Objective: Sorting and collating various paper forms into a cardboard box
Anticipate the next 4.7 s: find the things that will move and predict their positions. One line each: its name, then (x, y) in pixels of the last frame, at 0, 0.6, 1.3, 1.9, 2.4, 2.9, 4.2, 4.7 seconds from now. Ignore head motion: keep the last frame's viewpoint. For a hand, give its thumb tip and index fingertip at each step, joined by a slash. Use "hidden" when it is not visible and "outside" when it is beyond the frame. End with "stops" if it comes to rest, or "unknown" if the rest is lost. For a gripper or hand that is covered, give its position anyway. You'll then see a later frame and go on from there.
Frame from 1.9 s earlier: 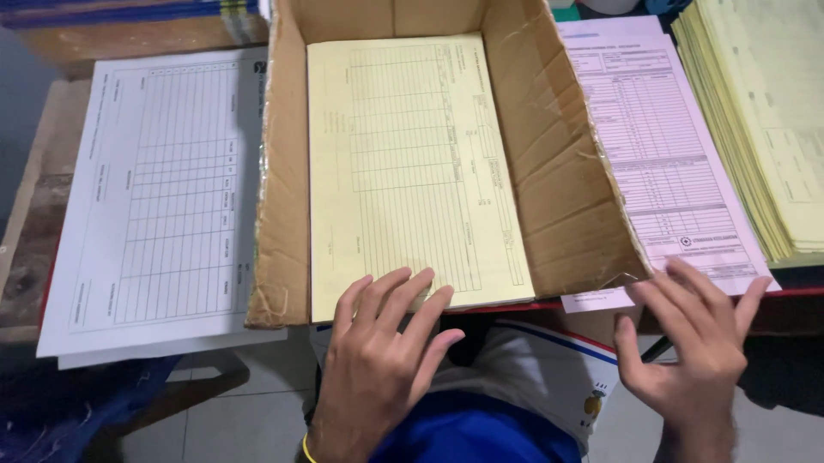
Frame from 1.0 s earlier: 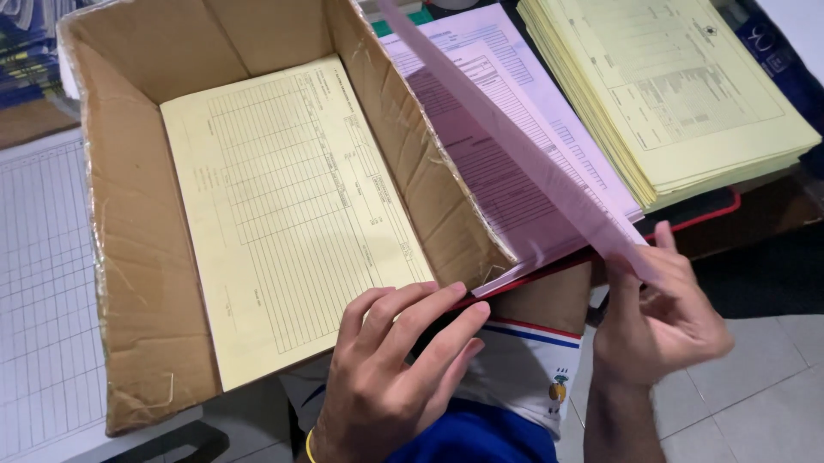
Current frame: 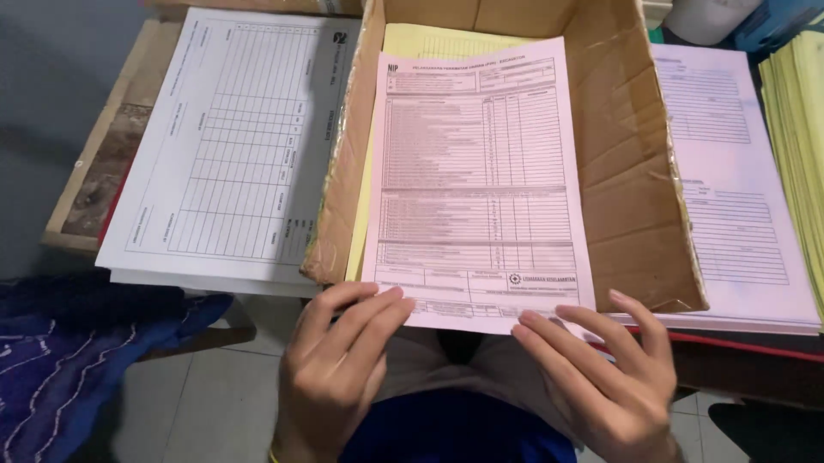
pink checklist form: (474, 180) (468, 151) (461, 146) (461, 146) (461, 146) (461, 146) hidden hidden
white table form with black logo: (245, 139) (245, 139) (245, 139) (256, 159) (322, 208) (501, 278) (462, 159) (384, 162)
yellow form with flower logo: (809, 141) (809, 141) (809, 141) hidden hidden hidden hidden outside
left hand: (388, 313)/(412, 298) (452, 306)/(452, 290) (330, 294)/(308, 248) (231, 265)/(198, 245) (249, 439)/(268, 364) (495, 321)/(476, 333) (490, 293)/(498, 274) (589, 335)/(606, 335)
right hand: (544, 349)/(519, 329) (531, 313)/(529, 306) (568, 316)/(688, 305) (580, 299)/(574, 290) (482, 300)/(476, 306) (575, 349)/(565, 360) (604, 327)/(611, 324) outside

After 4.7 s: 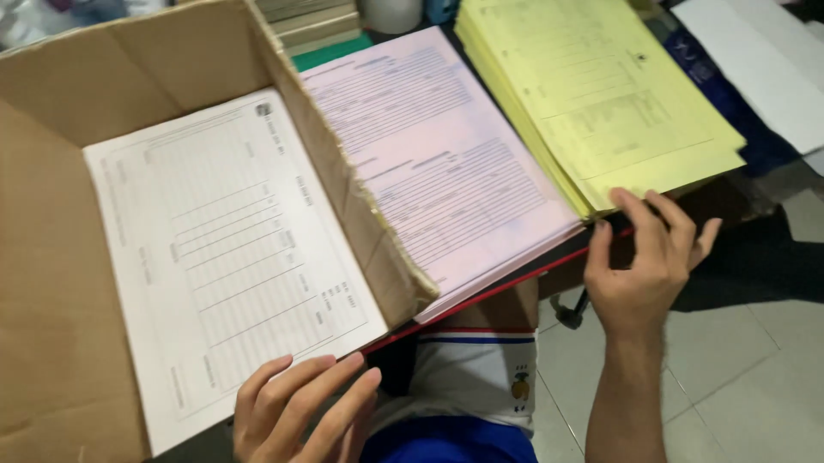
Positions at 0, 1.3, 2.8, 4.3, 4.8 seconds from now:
yellow form with flower logo: (595, 84) (202, 317) (196, 264) stops
pink two-part report form: (431, 161) (431, 161) (431, 161) (445, 238) (343, 279)
left hand: (367, 381)/(379, 373) outside (194, 433)/outside (491, 305)/(526, 298) outside
right hand: (604, 221)/(615, 195) outside/(380, 411) (374, 342)/(408, 315) (512, 321)/(513, 336) (520, 375)/(515, 345)

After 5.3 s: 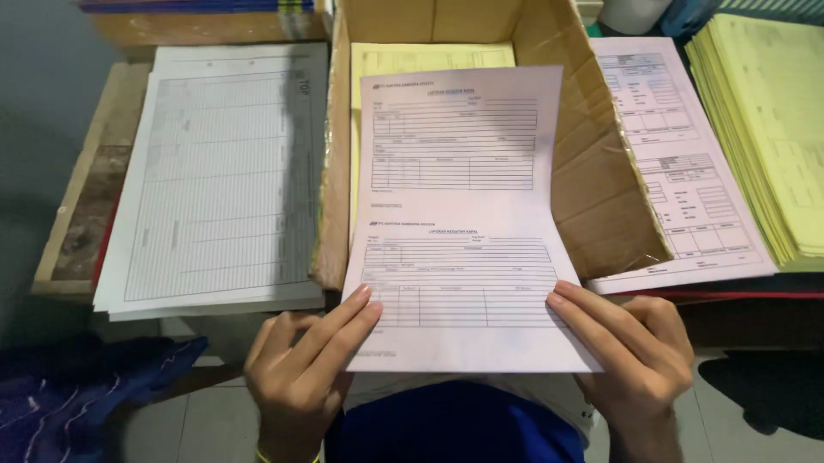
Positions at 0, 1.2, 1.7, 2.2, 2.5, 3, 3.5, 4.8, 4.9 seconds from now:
pink two-part report form: (461, 219) (426, 165) stops
white lined TOP form: (221, 174) (221, 174) (230, 175) (226, 179) (289, 213) (403, 226) (455, 180) (449, 150) (449, 150)
yellow form with flower logo: (779, 129) (779, 129) (779, 129) (779, 129) (779, 129) (779, 129) (779, 129) outside outside
left hand: (335, 323)/(374, 303) (326, 309)/(270, 265) (248, 269)/(216, 244) (140, 292)/(133, 263) (275, 309)/(260, 307) (462, 394)/(459, 377) (477, 280)/(482, 277) (586, 329)/(585, 298) (623, 341)/(630, 318)
right hand: (572, 305)/(553, 297) (527, 299)/(616, 262) unknown

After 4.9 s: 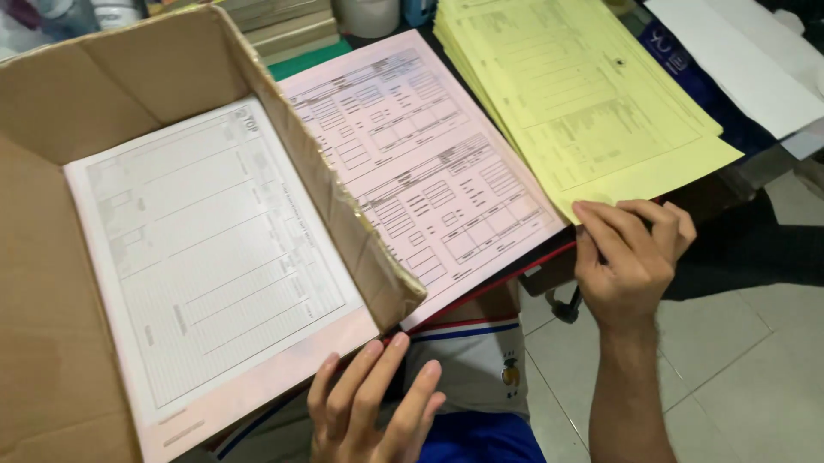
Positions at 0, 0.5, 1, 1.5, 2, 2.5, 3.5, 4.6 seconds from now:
yellow form with flower logo: (586, 103) (579, 184) (352, 280) (181, 326) (174, 281) (207, 265) stops
pink docket form: (418, 167) (418, 167) (418, 167) (418, 167) (418, 167) (418, 167) (392, 253) (188, 299)
left hand: (444, 389)/(437, 368) (549, 302)/(551, 308) outside/(280, 431) outside (263, 417)/(233, 391) (313, 413)/(298, 383) (411, 405)/(429, 406) (263, 452)/(233, 416)
right hand: (582, 214)/(574, 207) (561, 326)/(563, 325) (542, 356)/(526, 330) (384, 367)/(352, 371) (340, 365)/(332, 349) (469, 302)/(460, 280) (522, 309)/(523, 305) (322, 394)/(304, 369)

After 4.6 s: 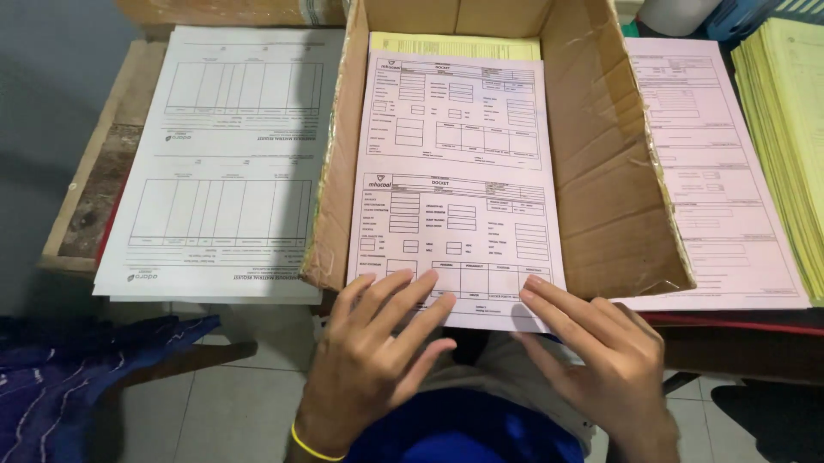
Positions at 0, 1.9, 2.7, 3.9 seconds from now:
pink docket form: (457, 186) (426, 147) stops
white material request form: (225, 157) (229, 209) (477, 294) (454, 207)
left hand: (453, 338)/(451, 297) (218, 377)/(160, 366) (469, 382)/(458, 294) (475, 383)/(453, 263)
right hand: (521, 324)/(527, 295) (477, 417)/(505, 310) (503, 190)/(486, 157) (497, 359)/(446, 298)

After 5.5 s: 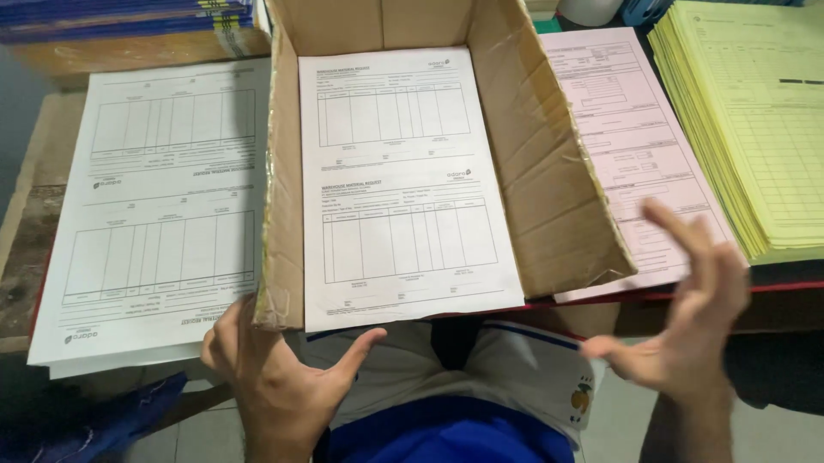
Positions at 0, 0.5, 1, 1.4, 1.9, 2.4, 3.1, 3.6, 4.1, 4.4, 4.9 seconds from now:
yellow grid form with black bar: (766, 116) (766, 116) (787, 201) (797, 239) (601, 253) (450, 219) (406, 184) (405, 170) stops
pink sectioned form: (631, 154) (631, 154) (631, 154) (631, 154) (631, 154) (631, 154) (631, 154) (631, 154) (640, 166) (636, 167) (616, 179)
left hand: (379, 335)/(270, 282) (452, 347)/(435, 333) (500, 312)/(491, 281) (677, 361)/(721, 343) (665, 416)/(671, 401) (298, 402)/(339, 351) (351, 341)/(240, 294) (344, 321)/(249, 276) (386, 348)/(340, 370) (453, 320)/(441, 293) (455, 341)/(441, 308)

